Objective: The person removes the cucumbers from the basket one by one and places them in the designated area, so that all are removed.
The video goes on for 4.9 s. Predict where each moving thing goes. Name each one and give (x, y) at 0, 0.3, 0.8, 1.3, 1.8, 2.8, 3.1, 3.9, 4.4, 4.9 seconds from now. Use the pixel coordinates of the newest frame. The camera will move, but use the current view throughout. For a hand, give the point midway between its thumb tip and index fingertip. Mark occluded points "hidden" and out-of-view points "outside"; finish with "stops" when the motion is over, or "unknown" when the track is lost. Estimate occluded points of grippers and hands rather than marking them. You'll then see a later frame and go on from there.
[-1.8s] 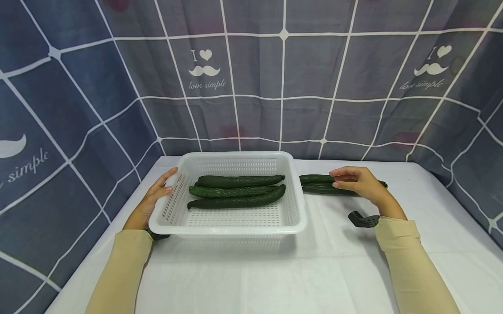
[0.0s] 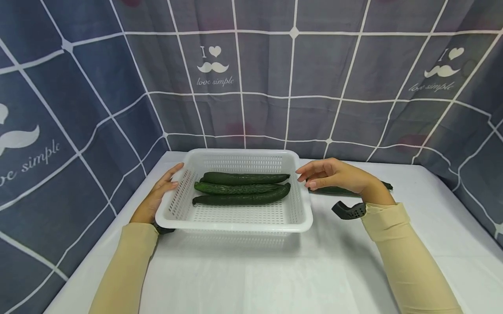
right hand: (303, 182) (290, 172) (272, 161) (258, 160) (249, 158) (247, 167) (249, 175) (248, 181) (247, 179) (245, 173)

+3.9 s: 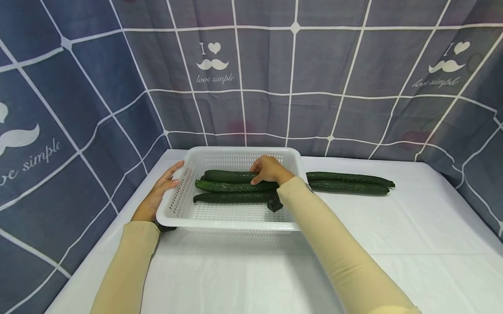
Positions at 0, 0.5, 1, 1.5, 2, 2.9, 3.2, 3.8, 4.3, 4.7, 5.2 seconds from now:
dark green cucumber: (244, 174) (244, 174) (243, 171) (242, 165) (241, 159) (246, 151) (252, 149) (268, 152) (283, 160) (294, 164) (310, 168)
right hand: (249, 179) (248, 177) (246, 171) (242, 165) (241, 159) (249, 150) (258, 148) (277, 152) (293, 160) (306, 165) (323, 169)

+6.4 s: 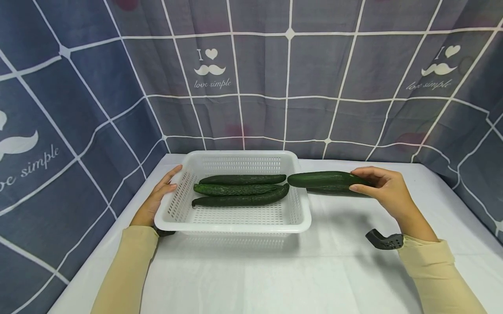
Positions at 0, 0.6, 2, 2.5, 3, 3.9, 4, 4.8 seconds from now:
dark green cucumber: (339, 179) (355, 179) (354, 186) (350, 190) (350, 192) (352, 195) (352, 195) (344, 196)
right hand: (352, 182) (368, 182) (359, 191) (354, 192) (353, 195) (353, 199) (353, 198) (350, 190)

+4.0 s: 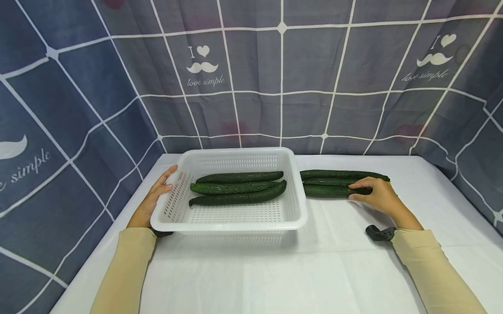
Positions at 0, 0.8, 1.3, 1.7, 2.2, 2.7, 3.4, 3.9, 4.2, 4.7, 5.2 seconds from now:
right hand: (350, 193) (348, 185) (339, 188) (332, 189) (321, 185) (307, 179) (292, 167) (275, 162) (265, 161) (257, 162) (249, 164)

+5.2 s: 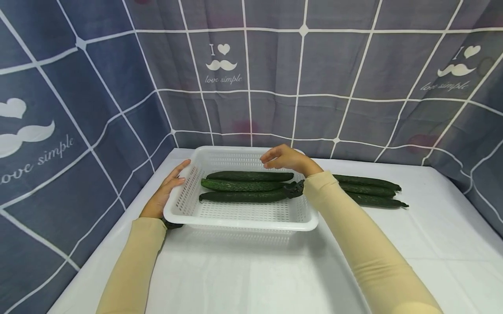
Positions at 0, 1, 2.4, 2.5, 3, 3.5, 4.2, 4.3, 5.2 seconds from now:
dark green cucumber: (251, 176) (251, 176) (249, 179) (249, 179) (246, 167) (248, 146) (247, 146) (249, 147) (271, 160)
right hand: (261, 164) (251, 165) (250, 179) (251, 179) (248, 167) (251, 148) (252, 148) (254, 148) (283, 160)

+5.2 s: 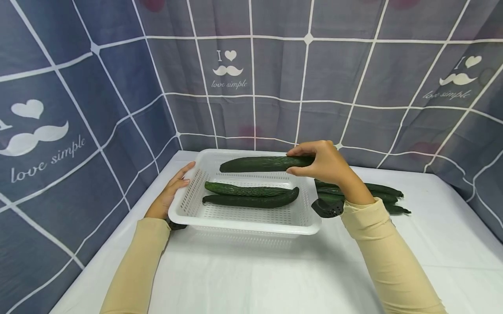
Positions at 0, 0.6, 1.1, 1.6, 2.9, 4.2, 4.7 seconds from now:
dark green cucumber: (276, 163) (302, 172) (327, 185) (356, 195) (374, 204) (367, 213) (366, 214)
right hand: (287, 164) (315, 175) (339, 190) (368, 200) (392, 210) (376, 217) (376, 216)

